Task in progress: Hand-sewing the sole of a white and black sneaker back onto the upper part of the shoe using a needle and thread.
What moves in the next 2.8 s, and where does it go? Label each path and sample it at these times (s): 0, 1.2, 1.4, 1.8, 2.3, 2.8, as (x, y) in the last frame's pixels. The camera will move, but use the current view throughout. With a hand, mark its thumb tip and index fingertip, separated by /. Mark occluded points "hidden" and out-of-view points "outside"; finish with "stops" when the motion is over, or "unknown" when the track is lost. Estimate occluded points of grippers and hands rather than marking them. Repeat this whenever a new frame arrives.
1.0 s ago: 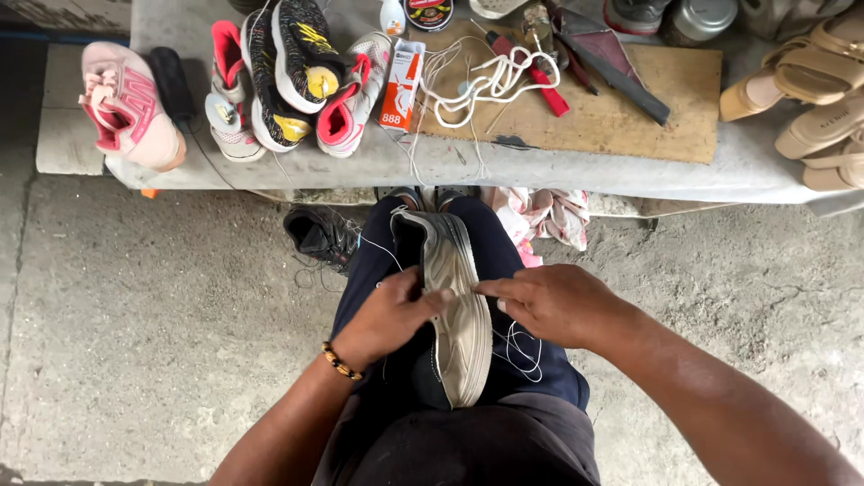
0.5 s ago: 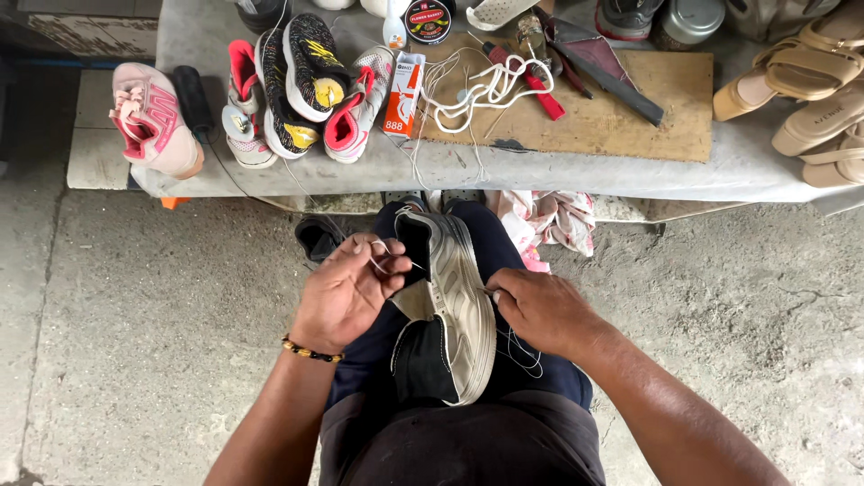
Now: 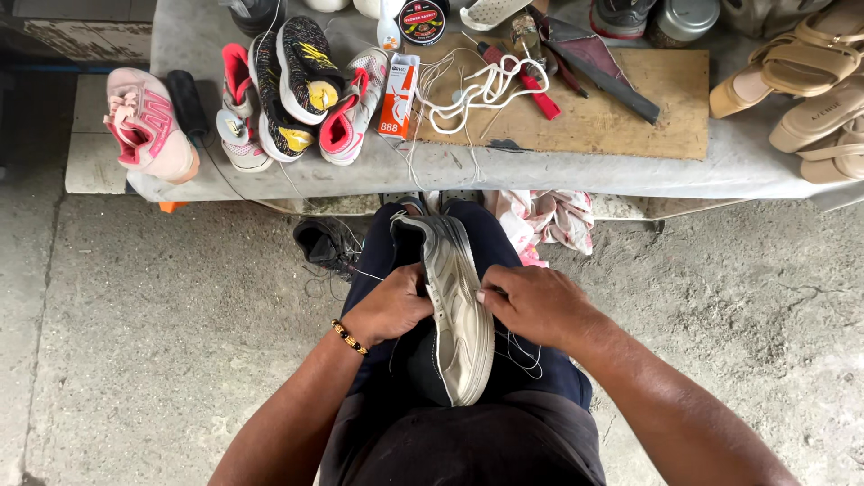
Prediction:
left hand: (459, 295)/(465, 281) (359, 268)/(358, 270) (387, 272)/(383, 252) (442, 294)/(433, 281) stops
right hand: (483, 292)/(494, 295) (488, 299)/(500, 295) (508, 286)/(498, 278) (505, 290)/(493, 282) (510, 285)/(495, 276) (512, 292)/(497, 284)

